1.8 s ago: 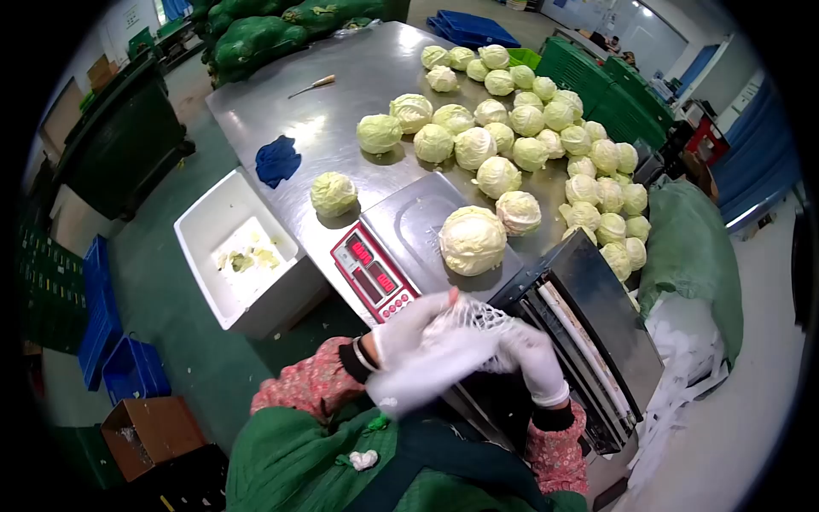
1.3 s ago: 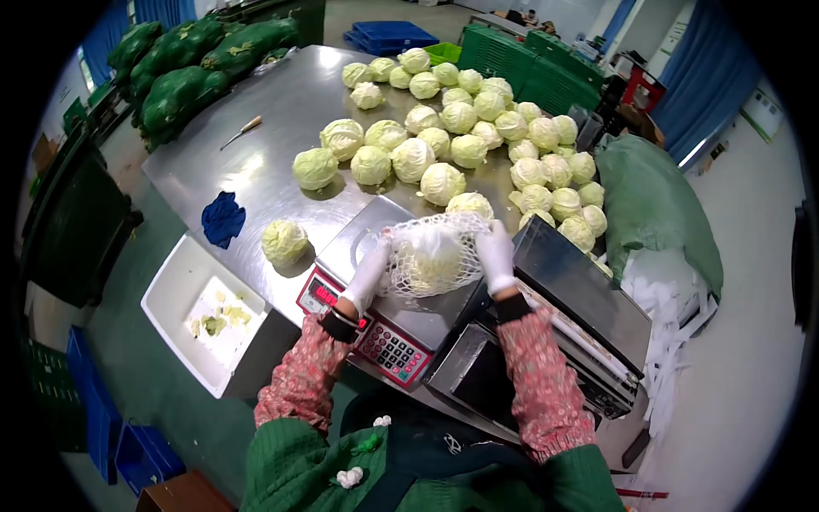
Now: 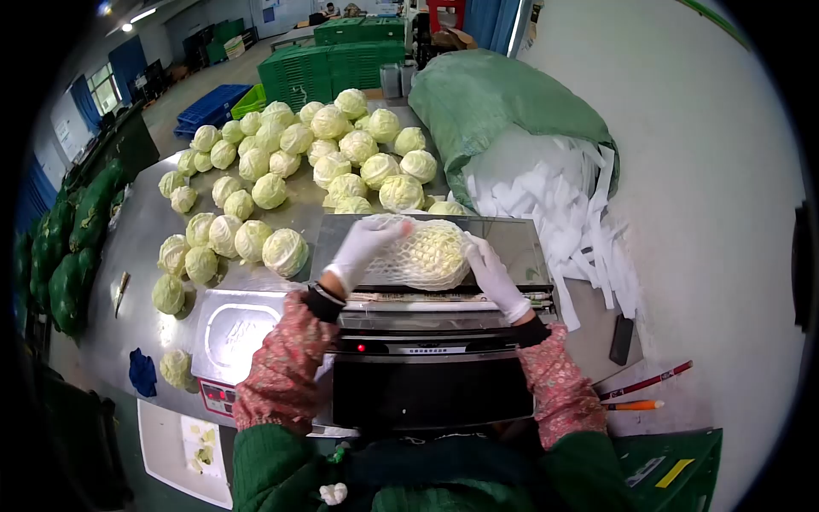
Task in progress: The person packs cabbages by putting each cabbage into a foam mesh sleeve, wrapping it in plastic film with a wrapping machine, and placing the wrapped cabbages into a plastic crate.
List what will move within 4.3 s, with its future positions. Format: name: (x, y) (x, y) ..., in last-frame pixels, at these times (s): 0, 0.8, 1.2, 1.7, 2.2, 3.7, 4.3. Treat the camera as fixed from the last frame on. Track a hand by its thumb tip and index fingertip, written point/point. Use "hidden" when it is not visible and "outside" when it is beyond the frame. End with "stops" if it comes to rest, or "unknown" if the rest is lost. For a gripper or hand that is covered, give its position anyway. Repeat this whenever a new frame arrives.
pale green cabbage: (431, 253) (434, 249) (434, 249) (439, 382) (420, 400) (398, 498) outside
white foam mesh sleeve: (415, 253) (421, 251) (421, 251) (436, 383) (417, 400) (399, 498) outside
clear plastic film sheet: hidden (421, 291) (424, 244) (431, 374) (415, 393) (394, 497) outside
left hand: (407, 221)/(410, 228) (313, 269)/(320, 269) (374, 244)/(386, 208) (404, 395)/(410, 351) (344, 398)/(371, 403) (353, 428)/(362, 404) outside/(559, 494)
right hand: (465, 248)/(469, 231) (557, 292)/(549, 293) (489, 254)/(481, 210) (463, 388)/(452, 351) (496, 408)/(485, 391) (354, 473)/(332, 462) outside

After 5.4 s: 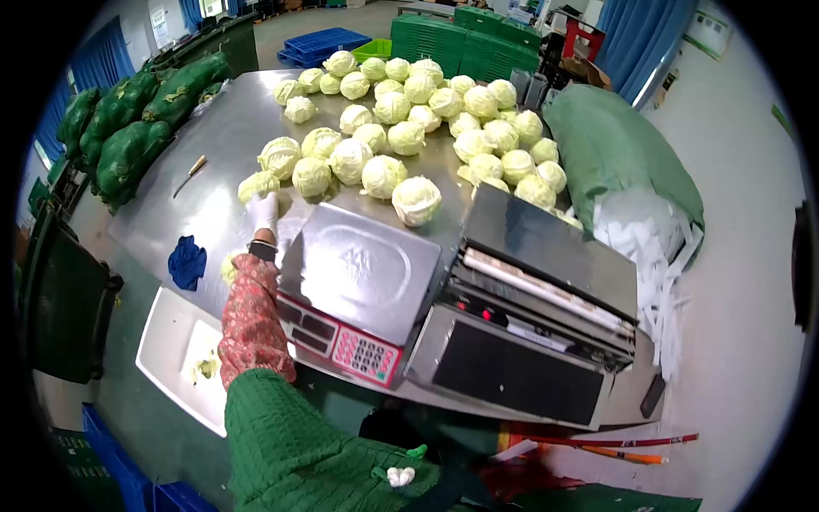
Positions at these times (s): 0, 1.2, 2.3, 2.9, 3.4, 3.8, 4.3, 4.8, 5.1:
pale green cabbage: (258, 188) (363, 265) (376, 263) (376, 263) (376, 263) (390, 354) (473, 334) (591, 256) (571, 253)
white foam mesh sleeve: hidden (652, 326) (568, 393) (433, 385) (371, 262) (383, 348) (467, 334) (581, 257) (565, 257)
left hand: (279, 184)/(270, 182) (355, 295)/(394, 273) (597, 335)/(599, 301) (386, 376)/(413, 380) (320, 253)/(337, 252) (330, 318)/(390, 322) (438, 304)/(469, 303) (588, 209)/(586, 208) (568, 237)/(551, 216)
right hand: (671, 506)/(685, 500) (656, 332)/(661, 330) (607, 328)/(619, 323) (469, 347)/(443, 361) (405, 225)/(415, 221) (429, 306)/(415, 298) (556, 382)/(577, 325) (623, 241)/(605, 229) (600, 221)/(581, 218)

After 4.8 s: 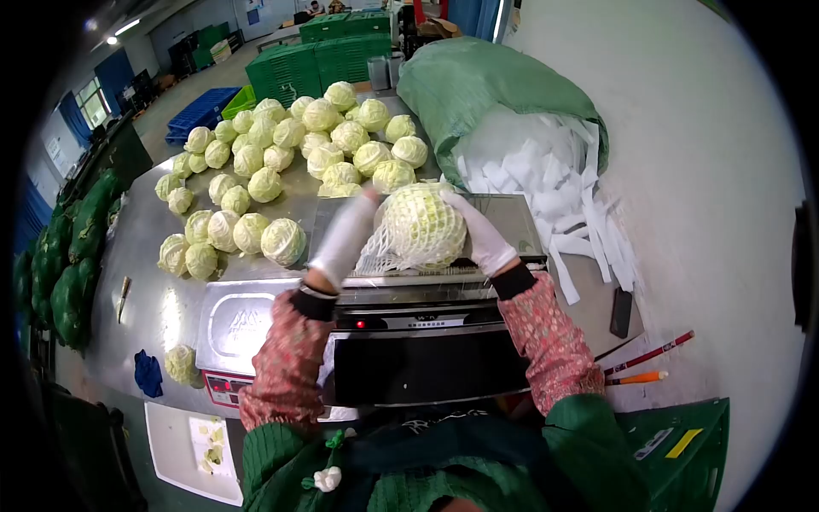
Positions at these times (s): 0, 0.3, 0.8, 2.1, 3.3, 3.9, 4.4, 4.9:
clear plastic film sheet: hidden hidden hidden hidden hidden hidden (425, 276) (416, 213)
left hand: (372, 190)/(385, 185) (394, 219)/(379, 204) (403, 215)/(395, 196) (383, 202)/(391, 191) (389, 213)/(387, 194) (308, 260)/(307, 268) (329, 285)/(354, 281) (349, 184)/(350, 175)
right hand: (448, 194)/(429, 190) (426, 184)/(410, 190) (418, 202)/(426, 196) (435, 197)/(423, 193) (423, 185)/(428, 185) (619, 345)/(625, 333) (509, 279)/(492, 264) (494, 208)/(482, 179)

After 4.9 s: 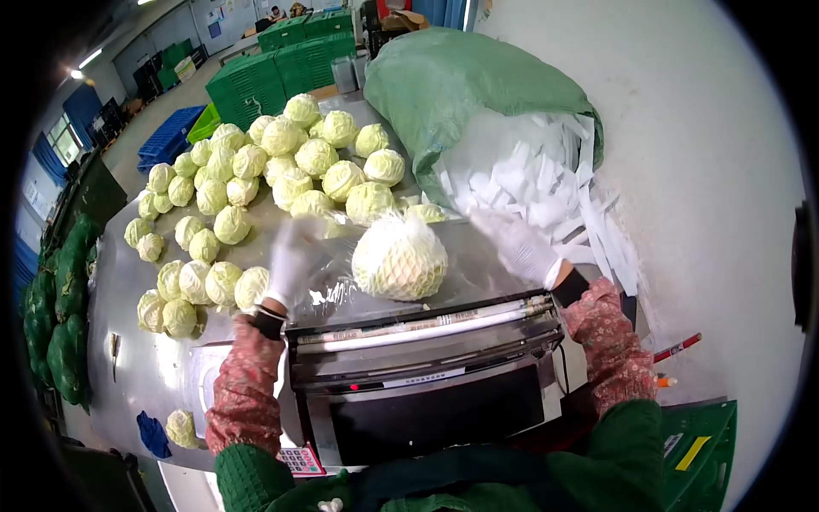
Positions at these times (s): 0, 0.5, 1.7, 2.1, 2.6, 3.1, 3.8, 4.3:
pale green cabbage: (399, 260) (428, 397) (412, 472) (389, 511) outside outside (692, 479) hidden
white foam mesh sleeve: (399, 257) (429, 397) (414, 470) (393, 506) outside outside (692, 477) hidden
clear plastic film sheet: (399, 264) (428, 395) (417, 467) (389, 507) outside outside (692, 477) hidden
left hand: (316, 236)/(316, 223) (403, 440)/(397, 363) (324, 481)/(331, 486) (375, 457)/(385, 463) (331, 465)/(327, 436) outside/(531, 501) outside/(586, 507) (206, 359)/(214, 352)
right hand: (491, 244)/(474, 213) (480, 416)/(450, 358) (521, 381)/(517, 386) (371, 442)/(369, 439) outside outside (712, 466)/(704, 461) (735, 441)/(727, 437)

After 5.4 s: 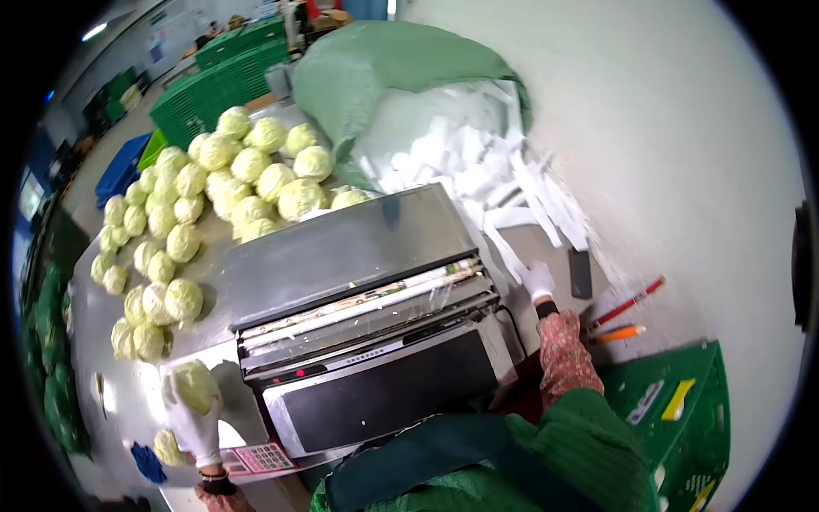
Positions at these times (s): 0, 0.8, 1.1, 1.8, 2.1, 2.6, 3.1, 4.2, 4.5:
pale green cabbage: (192, 388) (198, 388) (198, 388) (198, 388) (198, 388) (214, 413) (315, 425) (335, 253) (335, 253)
white foam mesh sleeve: (508, 256) (320, 399) (319, 467) (262, 452) (227, 432) (207, 414) (320, 423) (322, 254) (322, 254)
left hand: (208, 400)/(170, 371) (359, 476)/(332, 441) (300, 465)/(287, 444) (200, 440)/(216, 425) (197, 448)/(204, 445) (182, 424)/(191, 401) (265, 434)/(288, 407) (236, 350)/(248, 332) (255, 345)/(272, 334)
right hand: (515, 264)/(528, 271) (399, 448)/(366, 457) (304, 435)/(290, 439) (248, 429)/(245, 422) (230, 408)/(233, 403) (198, 388)/(192, 379) (365, 399)/(350, 392) (446, 283)/(419, 277) (431, 292)/(412, 283)

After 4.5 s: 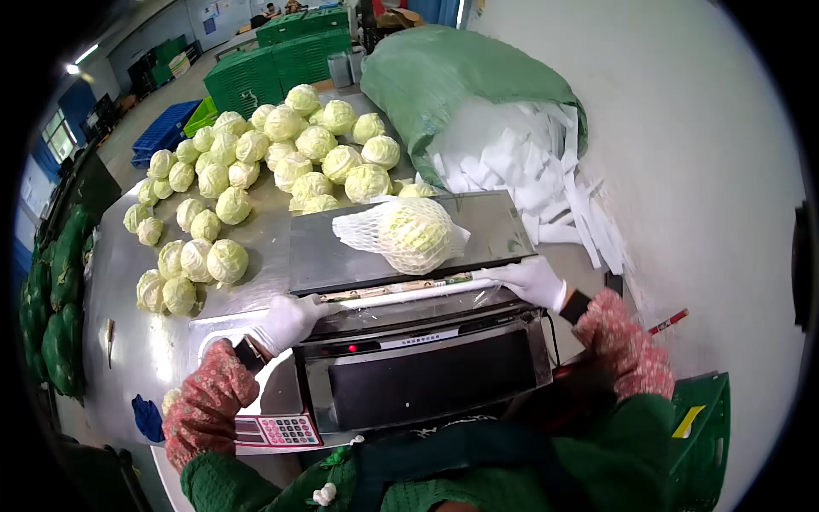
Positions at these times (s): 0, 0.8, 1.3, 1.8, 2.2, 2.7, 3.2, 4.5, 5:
pale green cabbage: (416, 236) (417, 240) (436, 395) (413, 389) (409, 438) (389, 491) (434, 501) hidden hidden
white foam mesh sleeve: (402, 234) (412, 240) (432, 396) (413, 389) (411, 437) (389, 491) (434, 501) hidden hidden
clear plastic film sheet: (407, 294) (416, 242) (431, 393) (417, 386) (415, 430) (386, 488) (433, 502) hidden hidden
left hand: (314, 313)/(336, 304) (395, 262)/(382, 204) (389, 396)/(404, 395) (323, 421)/(340, 422) (348, 442)/(357, 445) (371, 460)/(392, 460) (333, 438)/(347, 409) unknown
right hand: (499, 285)/(484, 274) (444, 269)/(440, 203) (473, 373)/(459, 384) (503, 336)/(498, 341) (471, 333)/(466, 333) (353, 424)/(344, 406) (399, 472)/(386, 476) unknown

